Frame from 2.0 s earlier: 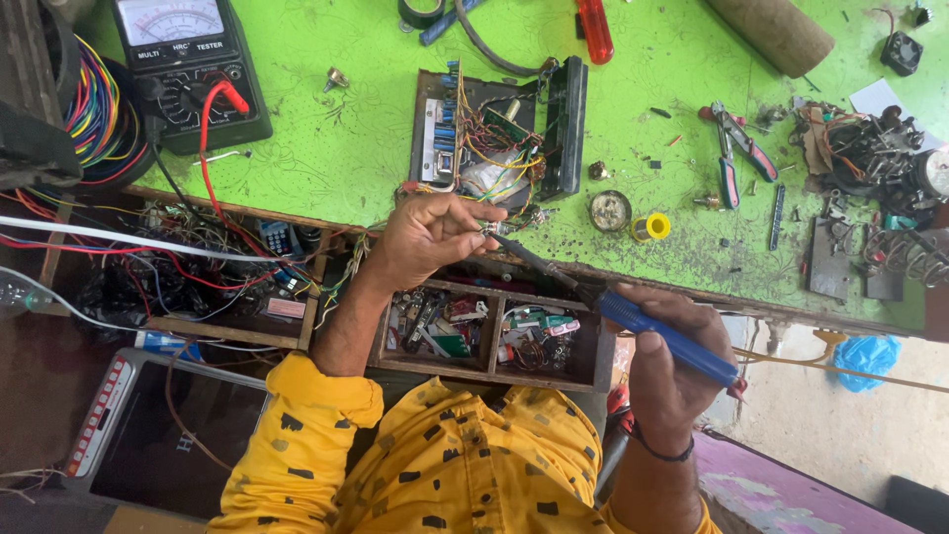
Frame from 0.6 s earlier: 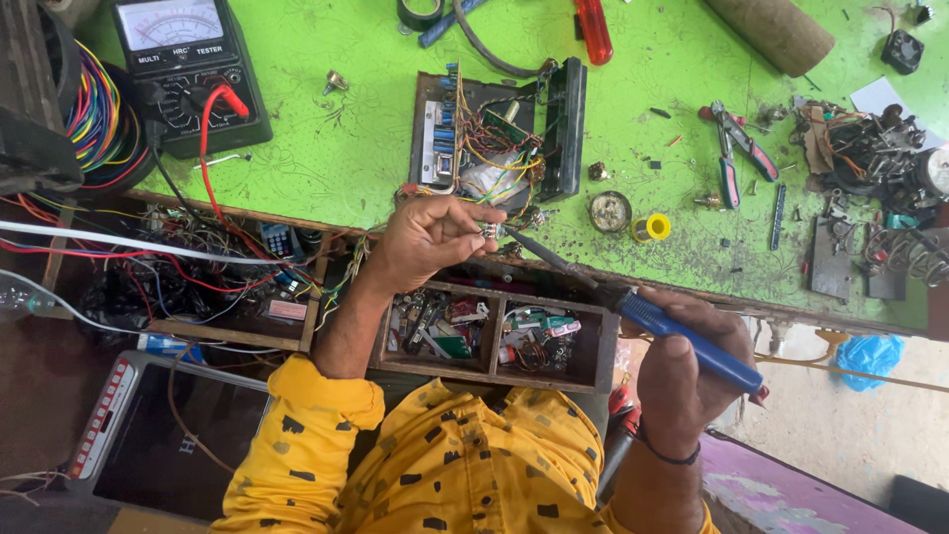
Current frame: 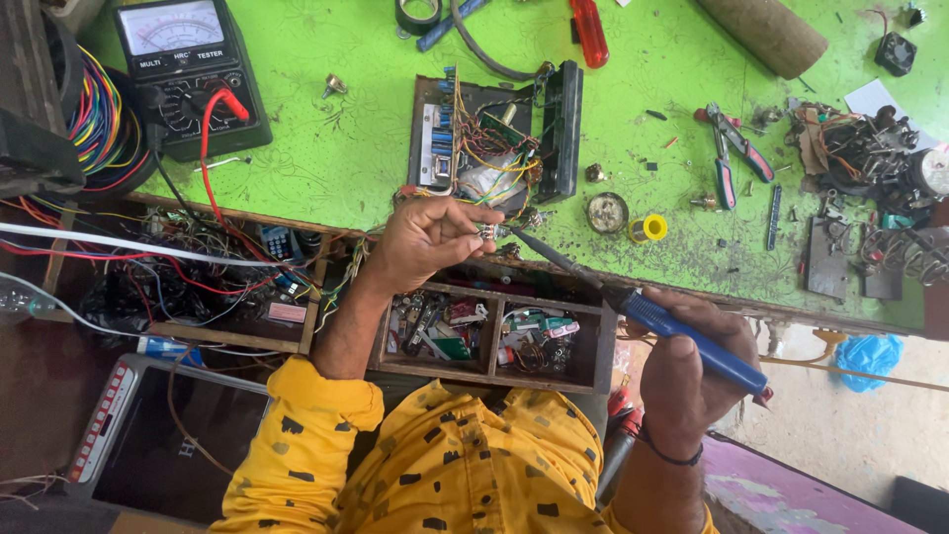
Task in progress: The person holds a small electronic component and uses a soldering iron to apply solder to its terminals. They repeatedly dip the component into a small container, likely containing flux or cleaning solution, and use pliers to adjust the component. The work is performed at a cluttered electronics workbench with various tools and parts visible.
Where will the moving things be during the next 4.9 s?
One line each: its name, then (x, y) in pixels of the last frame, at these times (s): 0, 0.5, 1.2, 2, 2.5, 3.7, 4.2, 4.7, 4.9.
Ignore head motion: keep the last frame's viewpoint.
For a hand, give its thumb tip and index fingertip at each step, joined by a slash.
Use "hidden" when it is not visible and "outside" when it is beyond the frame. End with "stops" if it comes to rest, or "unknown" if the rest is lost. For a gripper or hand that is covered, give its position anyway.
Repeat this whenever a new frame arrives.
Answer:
blue-handled soldering iron: (642, 310) (644, 309) (618, 320) (607, 311) (604, 311) (629, 310) (565, 210) (550, 211) (618, 251)
right hand: (683, 342)/(684, 314) (684, 342)/(683, 317) (649, 346)/(655, 322) (638, 335)/(643, 314) (631, 334)/(636, 315) (652, 347)/(659, 320) (512, 256)/(518, 235) (514, 261)/(504, 236) (583, 282)/(585, 275)

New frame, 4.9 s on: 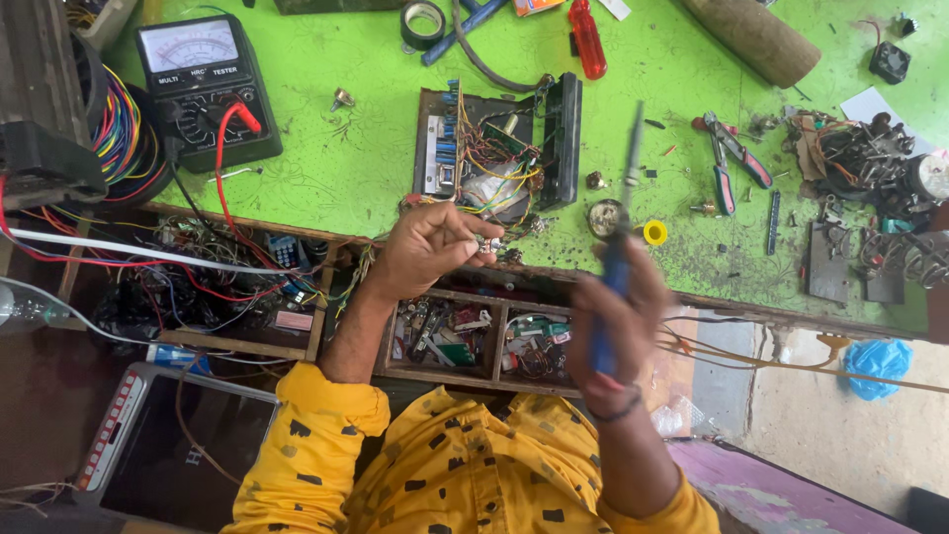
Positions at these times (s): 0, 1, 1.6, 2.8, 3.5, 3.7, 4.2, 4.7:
blue-handled soldering iron: (617, 255) (745, 334) (746, 333) (615, 322) (603, 333) (614, 333) (615, 334) outside
left hand: (472, 243)/(463, 242) (463, 249)/(453, 248) (465, 250)/(454, 248) (481, 257)/(477, 255) (481, 258)/(476, 258) (481, 258)/(476, 258) (480, 257)/(475, 257) (471, 263)/(466, 260)
right hand: (583, 287)/(585, 280) (793, 343)/(776, 338) (795, 344)/(777, 341) (652, 347)/(644, 322) (622, 354)/(625, 332) (643, 360)/(645, 332) (641, 363)/(641, 335) outside

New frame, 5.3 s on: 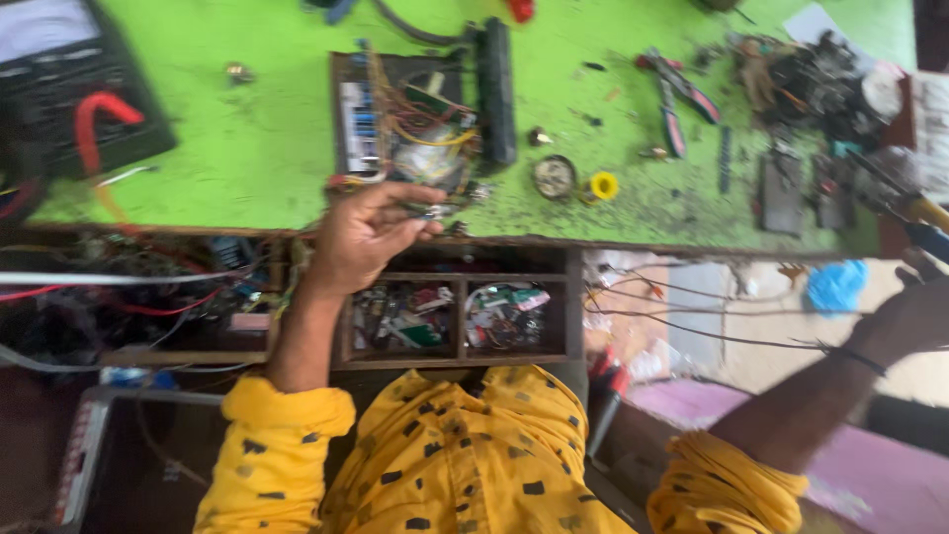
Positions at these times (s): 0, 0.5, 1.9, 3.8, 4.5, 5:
blue-handled soldering iron: (927, 237) hidden hidden hidden (640, 226) (583, 282)
small silver potentiometer: (432, 212) (444, 214) (477, 214) stops
left hand: (418, 225)/(429, 197) (429, 210)/(438, 188) (442, 244)/(445, 226) (431, 239)/(429, 231) stops
right hand: (943, 229)/(902, 243) (448, 242)/(467, 190) (466, 250)/(473, 227) unknown

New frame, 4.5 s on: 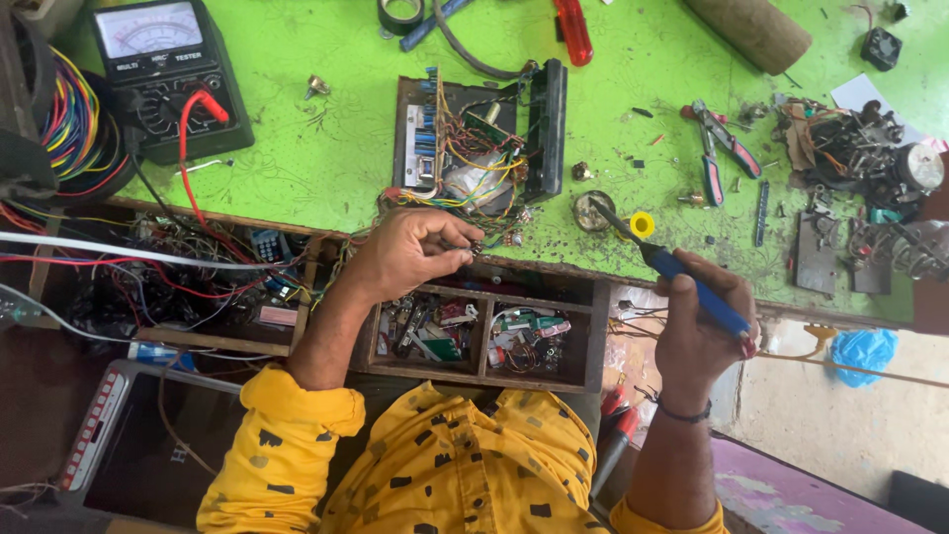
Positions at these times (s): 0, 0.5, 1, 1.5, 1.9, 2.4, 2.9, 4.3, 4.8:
blue-handled soldering iron: (670, 268) (604, 311) (595, 308) (605, 315) (601, 313) (596, 313) (596, 329) outside outside
left hand: (462, 257)/(462, 252) (469, 260)/(464, 253) (469, 261)/(465, 254) (472, 260)/(477, 247) (474, 261)/(477, 247) (472, 263)/(475, 253) (472, 258)/(476, 249) (463, 251)/(469, 241) (467, 240)/(465, 230)
right hand: (685, 274)/(695, 267) (646, 338)/(650, 319) (629, 331)/(634, 313) (647, 339)/(648, 318) (640, 335)/(643, 315) (625, 329)/(632, 315) (628, 349)/(634, 335) outside outside

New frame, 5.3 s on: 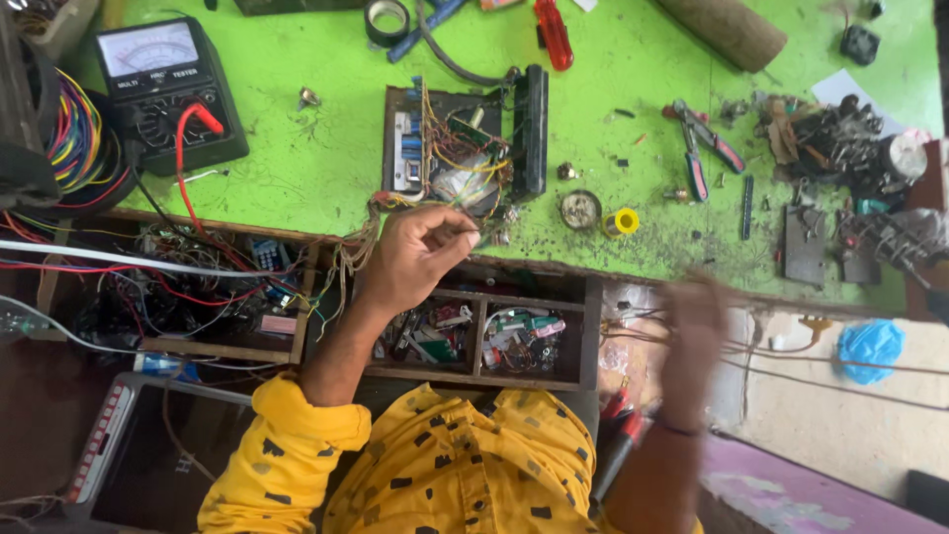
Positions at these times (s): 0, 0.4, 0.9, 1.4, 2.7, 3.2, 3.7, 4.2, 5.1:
pliers with red and green handles: (700, 141) (700, 141) (700, 141) (700, 141) (505, 308) (503, 300) (500, 300) stops
small dark potentiometer with green wire: (477, 237) (480, 247) (482, 247) (480, 243) (480, 255) stops
left hand: (473, 241)/(472, 240) (473, 247)/(472, 237) (473, 245)/(470, 237) (477, 252)/(476, 239) (475, 259)/(470, 254) (475, 261)/(469, 253) (477, 262)/(467, 256) stops
right hand: (680, 296)/(688, 275) (489, 246)/(485, 243) (496, 233)/(489, 237) (490, 233)/(490, 238) (499, 353)/(488, 298) (498, 340)/(485, 294) (500, 343)/(482, 292) (496, 340)/(481, 305) (493, 332)/(483, 296)

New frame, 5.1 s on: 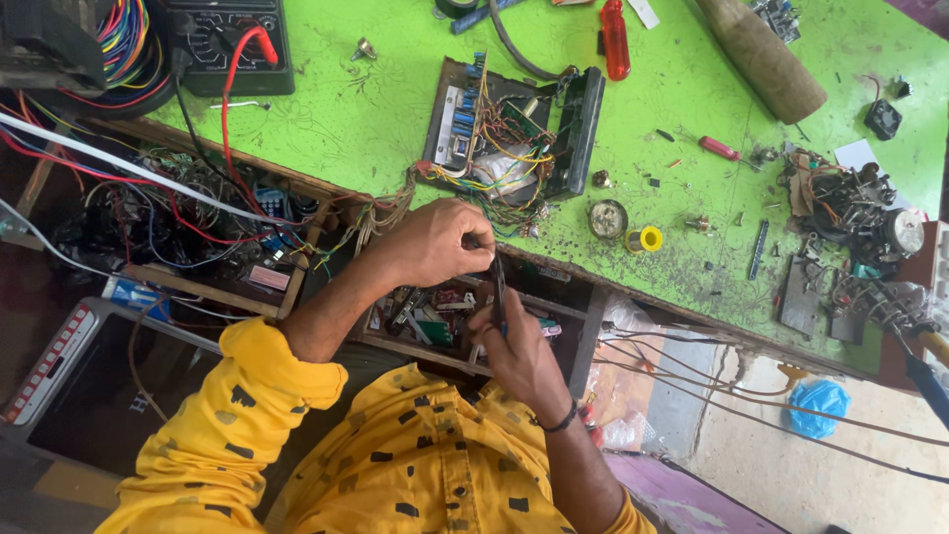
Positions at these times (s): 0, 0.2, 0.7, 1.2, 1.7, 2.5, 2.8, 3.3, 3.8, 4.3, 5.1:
pliers with red and green handles: (497, 297) (492, 296) (500, 295) (504, 291) (500, 290) (497, 293) (526, 276) (520, 248) (516, 293) (512, 282) (513, 271)
small dark potentiometer with green wire: (494, 252) (492, 250) (493, 249) (496, 249) (495, 251) (490, 256) (493, 251) (495, 233) (497, 233) (504, 245) (509, 238)
left hand: (487, 260)/(478, 253) (487, 260)/(479, 251) (486, 256)/(483, 248) (489, 263)/(487, 253) (491, 262)/(485, 252) (486, 265)/(484, 253) (487, 257)/(485, 244) (493, 236)/(489, 231) (501, 235)/(495, 233) (499, 246)/(490, 244) (509, 246)/(502, 237)
right hand: (490, 327)/(486, 290) (484, 328)/(484, 281) (495, 330)/(490, 265) (496, 331)/(493, 259) (494, 324)/(488, 267) (485, 328)/(481, 285) (491, 279)/(494, 269) (499, 228)/(496, 228) (505, 275)/(501, 268) (501, 306)/(492, 264) (504, 288)/(494, 256)

